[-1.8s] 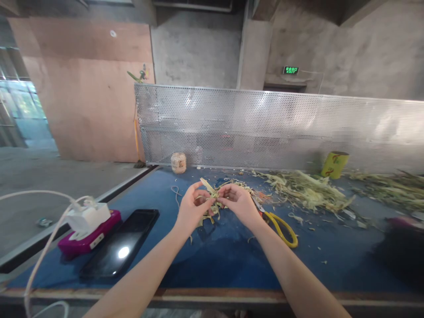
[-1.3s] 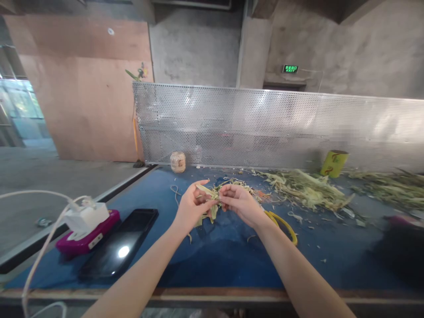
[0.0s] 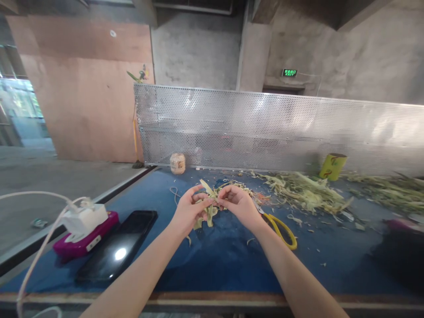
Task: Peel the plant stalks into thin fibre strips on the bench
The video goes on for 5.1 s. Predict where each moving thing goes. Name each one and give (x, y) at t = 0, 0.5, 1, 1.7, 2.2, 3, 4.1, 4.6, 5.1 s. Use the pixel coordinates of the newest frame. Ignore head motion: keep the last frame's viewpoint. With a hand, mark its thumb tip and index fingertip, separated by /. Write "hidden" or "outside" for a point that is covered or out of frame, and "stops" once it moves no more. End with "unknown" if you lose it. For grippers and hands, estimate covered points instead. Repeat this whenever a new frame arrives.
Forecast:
left hand: (215, 198)/(205, 187) (214, 197)/(203, 184) (215, 196)/(201, 185) (216, 200)/(188, 176) (214, 198)/(190, 179) (211, 195)/(189, 178) (217, 200)/(206, 182) stops
right hand: (218, 200)/(222, 198) (220, 199)/(219, 194) (218, 201)/(214, 199) (219, 199)/(214, 199) (219, 199)/(212, 199) (220, 203)/(209, 194) (225, 199)/(221, 201) (221, 198)/(225, 207) (225, 197)/(231, 201)

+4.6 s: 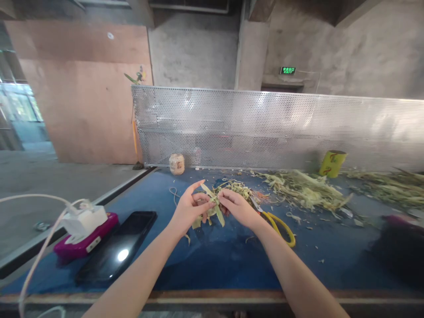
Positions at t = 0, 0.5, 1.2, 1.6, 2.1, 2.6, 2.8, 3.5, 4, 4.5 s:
left hand: (214, 202)/(205, 181) (213, 199)/(205, 180) (211, 197)/(205, 180) (217, 202)/(203, 183) (223, 214)/(213, 188) (211, 195)/(201, 177) (211, 195)/(201, 178) (212, 194)/(194, 178) (215, 199)/(194, 174) (217, 204)/(191, 175)
right hand: (218, 197)/(221, 206) (222, 196)/(227, 200) (221, 193)/(229, 197) (217, 195)/(223, 199) (223, 189)/(229, 195) (221, 190)/(228, 197) (220, 189)/(225, 196) (215, 195)/(222, 201) (219, 193)/(220, 199) (211, 202)/(210, 204)

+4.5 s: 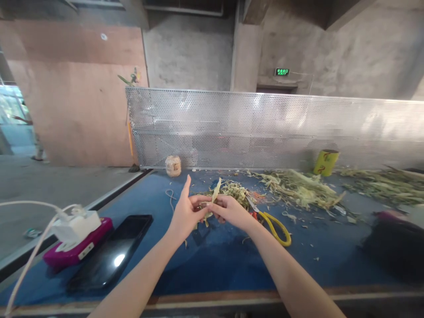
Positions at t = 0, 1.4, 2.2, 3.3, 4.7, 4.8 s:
left hand: (214, 206)/(187, 177) (209, 200)/(191, 176) (211, 200)/(197, 183) (209, 197)/(192, 178) (216, 210)/(210, 196) (214, 208)/(204, 188)
right hand: (208, 204)/(207, 206) (211, 201)/(211, 207) (212, 197)/(209, 205) (208, 201)/(207, 195) (216, 193)/(218, 198) (218, 191)/(216, 198)

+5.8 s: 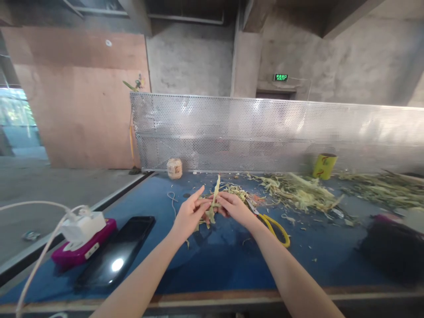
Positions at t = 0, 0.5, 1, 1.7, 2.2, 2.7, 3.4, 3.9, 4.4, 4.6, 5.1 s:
left hand: (212, 202)/(202, 186) (216, 205)/(205, 184) (215, 205)/(203, 185) (210, 206)/(199, 185) (210, 209)/(193, 184) (212, 204)/(196, 185) (208, 203)/(201, 192) (212, 204)/(200, 187) (214, 208)/(201, 186) (213, 207)/(200, 185) (209, 202)/(196, 185)
right hand: (215, 197)/(209, 201) (213, 200)/(210, 206) (218, 194)/(213, 187) (214, 204)/(207, 203) (213, 203)/(212, 206) (213, 202)/(215, 198) (213, 210)/(215, 210) (213, 207)/(217, 212) (212, 203)/(217, 212) (211, 203)/(218, 215) (215, 199)/(216, 198)

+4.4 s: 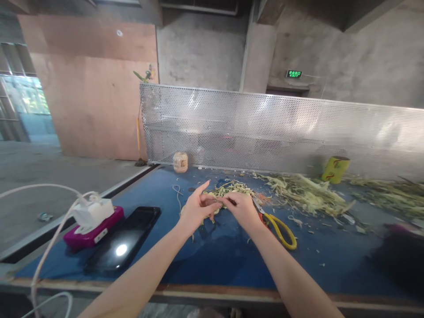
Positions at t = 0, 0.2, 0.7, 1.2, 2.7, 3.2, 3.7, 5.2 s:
left hand: (221, 203)/(209, 180) (221, 202)/(208, 179) (216, 197)/(203, 180) (217, 200)/(206, 182) (220, 200)/(202, 183) (222, 205)/(212, 189) (218, 202)/(216, 195) (221, 203)/(213, 180)
right hand: (219, 198)/(223, 207) (218, 198)/(224, 211) (222, 194)/(222, 194) (218, 201)/(216, 193) (222, 197)/(222, 193) (219, 202)/(219, 203) (220, 203)/(219, 201) (226, 206)/(226, 210)

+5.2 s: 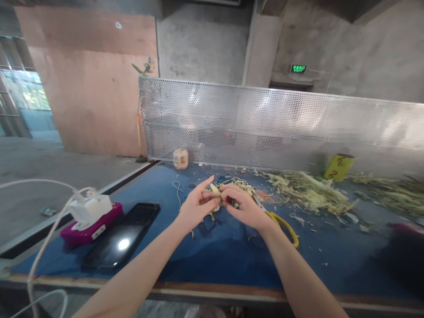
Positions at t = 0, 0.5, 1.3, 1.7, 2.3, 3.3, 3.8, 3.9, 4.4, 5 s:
left hand: (222, 200)/(214, 177) (220, 198)/(211, 173) (219, 199)/(195, 165) (217, 200)/(203, 168) (218, 197)/(198, 169) (218, 196)/(186, 176) (216, 194)/(195, 186) (214, 194)/(194, 184) (219, 193)/(197, 171) (224, 200)/(207, 171)
right hand: (227, 204)/(227, 208) (223, 201)/(224, 190) (221, 199)/(215, 191) (224, 200)/(219, 196) (221, 197)/(222, 192) (219, 197)/(218, 195) (222, 193)/(222, 192) (223, 191)/(223, 189) (220, 197)/(220, 190) (223, 195)/(229, 206)

